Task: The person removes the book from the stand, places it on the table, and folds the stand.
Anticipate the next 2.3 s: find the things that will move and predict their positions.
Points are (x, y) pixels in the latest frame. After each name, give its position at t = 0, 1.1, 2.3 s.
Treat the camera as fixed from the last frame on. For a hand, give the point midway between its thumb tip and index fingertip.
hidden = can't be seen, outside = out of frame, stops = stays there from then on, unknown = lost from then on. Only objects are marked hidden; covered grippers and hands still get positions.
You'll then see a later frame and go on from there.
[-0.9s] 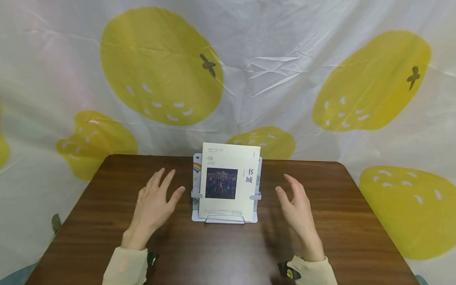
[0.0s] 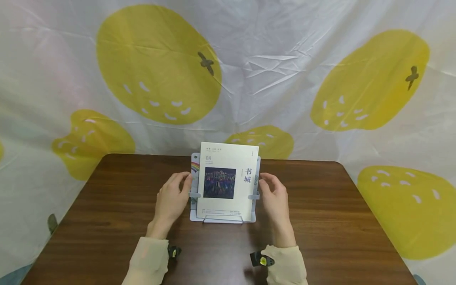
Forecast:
left hand: (196, 174) (205, 171) (207, 165)
right hand: (261, 175) (257, 171) (258, 167)

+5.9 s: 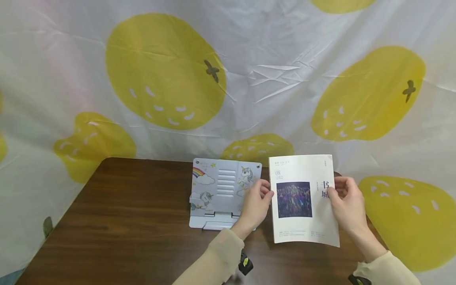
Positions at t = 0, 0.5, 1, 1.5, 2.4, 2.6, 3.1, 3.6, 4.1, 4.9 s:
white book with dark cover picture: (303, 199) (308, 207) (310, 212) (310, 214) (309, 221) (308, 223) stops
left hand: (272, 186) (277, 194) (280, 197) (280, 199) (281, 205) (280, 208) (280, 208) (278, 207) (278, 208) (276, 212)
right hand: (328, 181) (329, 186) (329, 191) (325, 193) (323, 202) (321, 203) (321, 206) stops

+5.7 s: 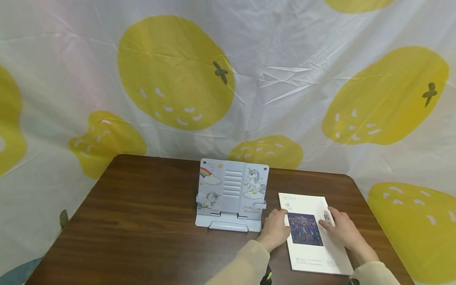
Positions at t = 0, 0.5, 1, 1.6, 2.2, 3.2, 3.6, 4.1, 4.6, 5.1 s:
left hand: (286, 215) (289, 215) (290, 214) (279, 202) (248, 186) (215, 175) (208, 171) (207, 171) (207, 172) (203, 175)
right hand: (322, 210) (319, 208) (313, 201) (299, 188) (278, 181) (268, 174) (266, 173) (265, 174) (262, 172) (259, 169)

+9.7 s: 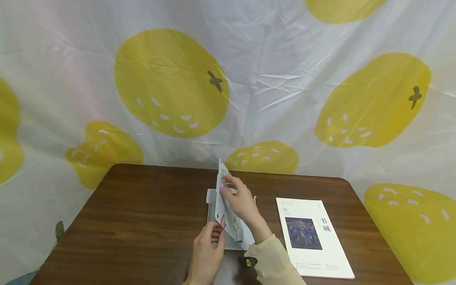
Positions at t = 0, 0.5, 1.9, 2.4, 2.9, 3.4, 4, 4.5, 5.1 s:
pale blue unicorn book stand: (229, 208) (230, 206) (234, 209) (239, 209) (242, 209) (243, 209) (243, 209) (242, 209) (238, 209)
left hand: (227, 225) (229, 229) (227, 210) (230, 208) (231, 209) (230, 211) (230, 211) (229, 211) (228, 198)
right hand: (224, 180) (216, 197) (233, 200) (243, 199) (250, 200) (254, 199) (255, 199) (251, 199) (243, 201)

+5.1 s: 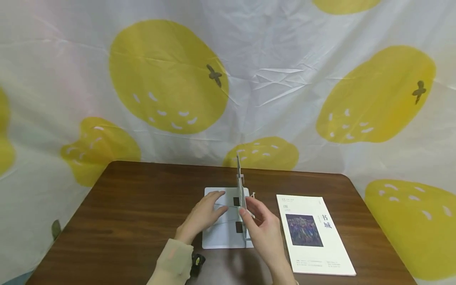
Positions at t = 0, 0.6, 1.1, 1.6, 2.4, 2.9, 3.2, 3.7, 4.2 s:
pale blue unicorn book stand: (239, 207) (232, 206) (227, 205) (224, 206) (222, 208) (219, 209) (219, 209) (218, 212) (219, 213)
left hand: (228, 196) (217, 182) (213, 179) (211, 181) (204, 186) (200, 188) (199, 189) (197, 191) (195, 196)
right hand: (244, 199) (228, 203) (218, 208) (208, 215) (201, 219) (212, 212) (223, 207) (245, 201) (257, 203)

